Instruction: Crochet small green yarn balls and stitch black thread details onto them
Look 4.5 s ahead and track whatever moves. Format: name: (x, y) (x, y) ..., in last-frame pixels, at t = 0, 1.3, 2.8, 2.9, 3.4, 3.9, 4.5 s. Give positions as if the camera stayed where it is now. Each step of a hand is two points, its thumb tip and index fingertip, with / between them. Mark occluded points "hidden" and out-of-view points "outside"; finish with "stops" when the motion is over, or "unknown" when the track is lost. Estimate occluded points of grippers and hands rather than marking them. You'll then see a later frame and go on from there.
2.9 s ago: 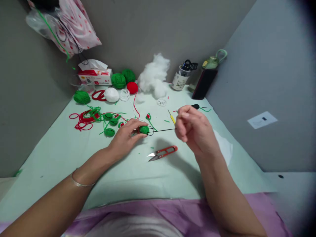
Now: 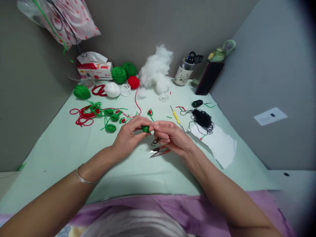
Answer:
small green crocheted ball: (146, 128) (146, 120) (146, 121) (146, 120) (147, 122) (148, 125) (148, 125)
strand of black thread: (155, 141) (155, 126) (154, 130) (154, 131) stops
left hand: (151, 133)/(153, 130) (147, 121)/(147, 115) (147, 123)/(146, 117) (147, 123)/(145, 117) (148, 124)/(145, 119) (151, 129)/(147, 123) (150, 130)/(151, 123)
right hand: (152, 126)/(149, 131) (160, 125)/(156, 127) (156, 127)/(153, 128) (156, 128)/(152, 129) (153, 127)/(154, 129) (152, 128)/(156, 129) (156, 125)/(154, 127)

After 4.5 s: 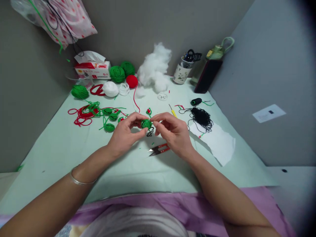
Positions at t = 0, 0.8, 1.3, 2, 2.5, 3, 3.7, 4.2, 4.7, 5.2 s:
strand of black thread: (151, 132) (170, 123) (156, 130) (155, 130) (155, 130) (155, 132) (154, 135) (153, 135) (153, 134) (153, 131)
metal sewing needle: hidden (203, 101) (155, 123) (154, 123) (154, 123) (153, 123) (154, 124) (152, 124) hidden hidden
right hand: (154, 124)/(152, 126) (193, 102)/(194, 103) (162, 122)/(157, 124) (162, 123)/(157, 127) (163, 123)/(158, 128) (161, 124)/(156, 127) (158, 125)/(156, 127) (158, 125)/(153, 126) (155, 123)/(155, 124) (155, 124)/(153, 127)

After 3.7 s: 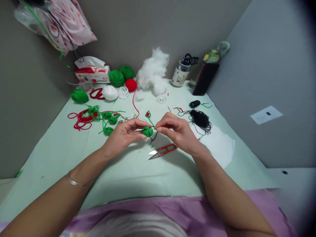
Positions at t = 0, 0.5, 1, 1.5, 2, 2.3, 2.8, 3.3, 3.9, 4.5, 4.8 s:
small green crocheted ball: (148, 132) (147, 131) (148, 129) (146, 130) (144, 131) (138, 126) (143, 126) (140, 125) (143, 127) (145, 129) (146, 132)
strand of black thread: (154, 138) (152, 138) (152, 137) (152, 135) (151, 136) (149, 138) (157, 135) (173, 121) (155, 133) (158, 134) (159, 136)
metal sewing needle: (153, 128) (151, 127) hidden hidden hidden hidden (153, 126) (263, 114) (152, 125) (153, 127) (155, 130)
left hand: (149, 137)/(150, 128) (149, 135)/(149, 127) (150, 135)/(147, 126) (149, 134)/(147, 126) (146, 134)/(147, 130) (141, 128)/(142, 123) (146, 131)/(146, 122) (144, 129)/(143, 122) (147, 132)/(143, 120) (149, 134)/(147, 124) (149, 137)/(150, 128)
right hand: (157, 128)/(155, 131) (157, 129)/(152, 129) (154, 127)/(154, 128) (154, 127)/(153, 130) (153, 133)/(146, 134) (160, 157)/(161, 164) (159, 126)/(157, 129) (232, 117)/(216, 124) (158, 125)/(155, 131) (158, 128)/(155, 131) (159, 129)/(156, 133)

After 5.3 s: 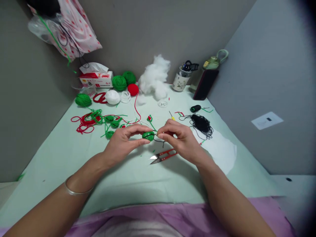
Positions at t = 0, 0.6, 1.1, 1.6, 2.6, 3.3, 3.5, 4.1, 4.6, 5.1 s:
small green crocheted ball: (149, 136) (150, 135) (147, 134) (147, 136) (141, 132) (145, 132) stops
strand of black thread: (160, 142) (159, 144) (152, 141) (153, 142) (156, 145) (157, 139) (156, 142) (156, 143) (153, 145) (154, 146)
left hand: (151, 142)/(153, 132) (153, 140)/(151, 131) (151, 139)/(150, 133) (150, 139)/(151, 134) (144, 135)/(145, 131) (147, 136)/(149, 128) (148, 136)/(149, 128) (149, 138)/(151, 129) (153, 140)/(148, 129) (153, 141)/(149, 130)
right hand: (159, 134)/(157, 138) (158, 136)/(160, 137) (154, 136)/(152, 137) (155, 143)/(146, 145) (172, 141)/(171, 149) (161, 132)/(155, 134) (160, 133)/(155, 135) (157, 135)/(154, 139) (153, 137)/(154, 138) (153, 137)/(155, 139)

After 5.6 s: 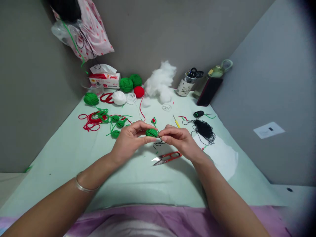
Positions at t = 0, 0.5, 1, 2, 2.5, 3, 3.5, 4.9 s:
small green crocheted ball: (152, 133) (153, 134) (153, 134) (148, 139) (157, 147) (150, 147) (151, 144) (150, 138)
orange thread snips: (167, 158) (167, 158) (167, 158) (167, 158) (167, 158) (167, 158) (167, 158) (157, 134)
strand of black thread: (158, 144) (155, 145) (154, 145) (153, 145) (164, 137) (165, 139) (168, 134) hidden
metal sewing needle: hidden hidden hidden hidden (173, 128) (175, 118) (175, 117) hidden
left hand: (159, 140)/(154, 131) (160, 140)/(155, 133) (159, 140)/(155, 132) (154, 143)/(153, 139) (163, 148)/(162, 147) (156, 139)/(154, 146) (157, 136)/(158, 139) (156, 142)/(159, 127)
right hand: (160, 138)/(158, 138) (157, 138)/(160, 140) (156, 138)/(158, 140) (154, 139)/(152, 140) (173, 119)/(174, 124) (176, 120)/(177, 123) (174, 120)/(175, 122) (158, 137)/(154, 141)

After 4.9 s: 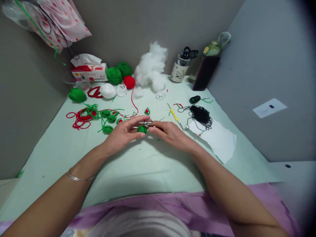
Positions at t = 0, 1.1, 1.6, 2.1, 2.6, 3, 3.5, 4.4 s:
small green crocheted ball: (142, 130) (141, 130) (123, 130) stops
orange thread snips: (149, 124) (158, 140) stops
strand of black thread: hidden (151, 123) (150, 122) (149, 123) (146, 122) (155, 123) (151, 126) (73, 94)
left hand: (148, 134)/(150, 118) (145, 130)/(149, 117) (136, 119)/(137, 109) (99, 183)/(104, 178) (123, 120)/(115, 130) (154, 121)/(153, 120) (150, 126)/(150, 128) (68, 80)/(64, 84)
right hand: (150, 128)/(147, 132) (164, 121)/(159, 120) (163, 122)/(160, 123) (162, 121)/(160, 122) (162, 119)/(160, 119) (160, 122)/(158, 117) (154, 125)/(151, 121) (162, 122)/(157, 124)

